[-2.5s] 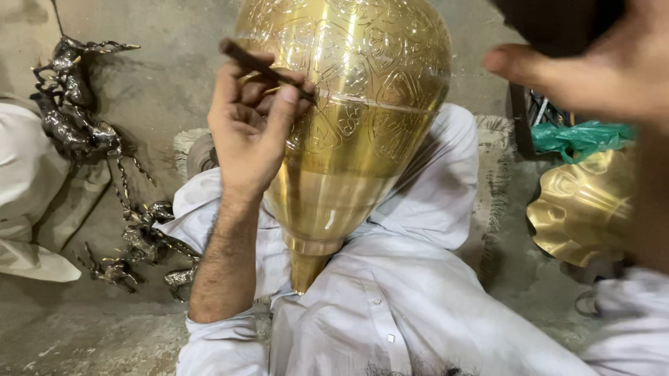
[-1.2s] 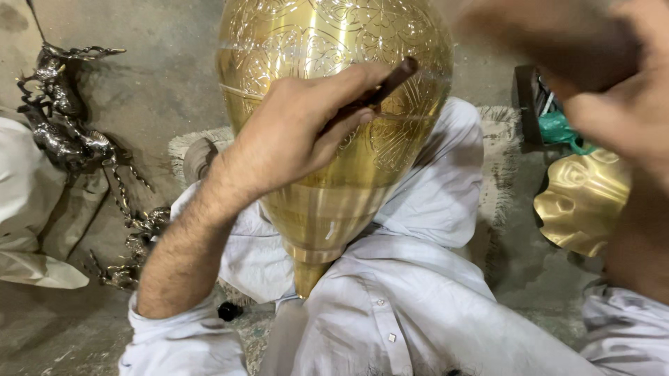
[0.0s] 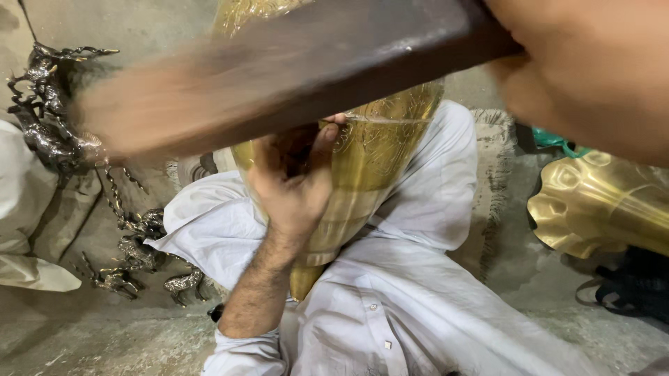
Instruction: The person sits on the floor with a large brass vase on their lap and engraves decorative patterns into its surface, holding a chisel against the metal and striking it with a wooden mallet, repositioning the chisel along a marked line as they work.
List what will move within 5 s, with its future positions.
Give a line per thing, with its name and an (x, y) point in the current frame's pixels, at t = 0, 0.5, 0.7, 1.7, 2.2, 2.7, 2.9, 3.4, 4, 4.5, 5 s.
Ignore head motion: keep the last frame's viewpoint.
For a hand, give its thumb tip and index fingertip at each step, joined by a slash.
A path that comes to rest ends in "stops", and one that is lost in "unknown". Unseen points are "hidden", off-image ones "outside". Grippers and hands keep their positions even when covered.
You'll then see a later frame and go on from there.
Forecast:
dark metal chisel: hidden (348, 102) (378, 97) (391, 106) (396, 114) (410, 148) (417, 155) (323, 111) (332, 108) (366, 109) (386, 119)
flat wooden mallet: (314, 73) (472, 43) (498, 66) (455, 110) (484, 114) (500, 164) (478, 162) (438, 115) (447, 62) (519, 69) (464, 105)
large engraved brass vase: (337, 125) (326, 120) (325, 117) (324, 118) (324, 121) (324, 119) (324, 118) (326, 124) (324, 123) (327, 125) (324, 121)
left hand: (327, 133)/(309, 127) (350, 122)/(352, 87) (367, 122)/(380, 90) (371, 130)/(393, 97) (371, 138)/(403, 99) (359, 133)/(421, 136) (364, 134)/(418, 139) (331, 142)/(322, 103) (335, 136)/(326, 94) (354, 138)/(365, 100) (361, 142)/(389, 111)
right hand: (503, 55)/(488, 24) (521, 74)/(538, 36) (530, 92)/(555, 76) (470, 148)/(487, 130) (491, 127)/(509, 118) (462, 159)/(480, 160) (448, 166)/(469, 163) (466, 139)/(480, 113) (518, 92)/(517, 39) (510, 110)/(530, 75) (475, 141)/(492, 126)

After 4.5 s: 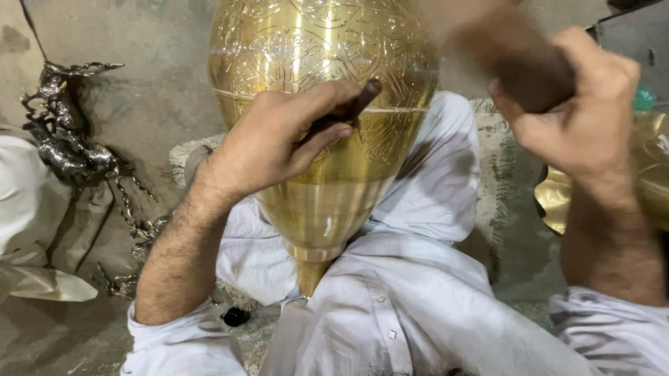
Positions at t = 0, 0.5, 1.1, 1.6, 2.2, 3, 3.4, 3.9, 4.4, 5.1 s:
dark metal chisel: (361, 101) (381, 110) (367, 112) hidden hidden (348, 102) (396, 133) (393, 119) (390, 126) (206, 165)
flat wooden mallet: (512, 52) (462, 94) (476, 95) (398, 70) (348, 82) (494, 28) (542, 136) (451, 127) (494, 127) (462, 128)
left hand: (351, 132)/(360, 93) (358, 135)/(383, 102) (352, 138)/(374, 96) (319, 144)/(310, 125) (319, 151)/(290, 128) (340, 136)/(343, 96) (353, 145)/(392, 123) (359, 139)/(394, 113) (347, 142)/(386, 116) (226, 168)/(201, 150)
right hand: (506, 94)/(524, 58) (475, 130)/(491, 113) (512, 107)/(530, 82) (529, 64)/(506, 21) (469, 51)/(416, 12) (513, 76)/(519, 32) (488, 119)/(504, 105) (450, 147)/(466, 135) (484, 127)/(506, 112) (426, 141)/(432, 143)

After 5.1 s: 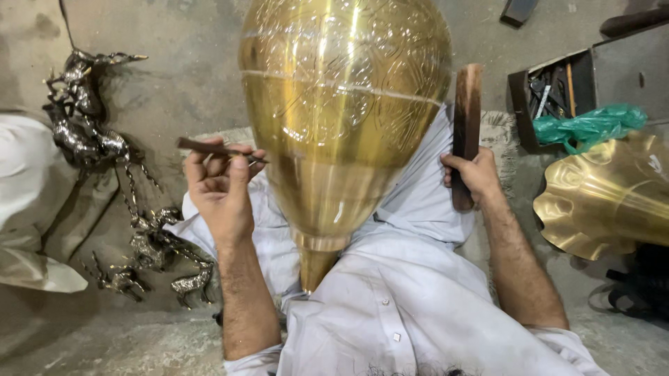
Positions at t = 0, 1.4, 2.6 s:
dark metal chisel: (222, 150) (329, 64) (319, 77)
flat wooden mallet: (466, 136) outside hidden
left hand: (241, 154)/(218, 136) (346, 84)/(325, 42) (326, 100)/(308, 69)
right hand: (432, 147)/(437, 150) (521, 8)/outside unknown

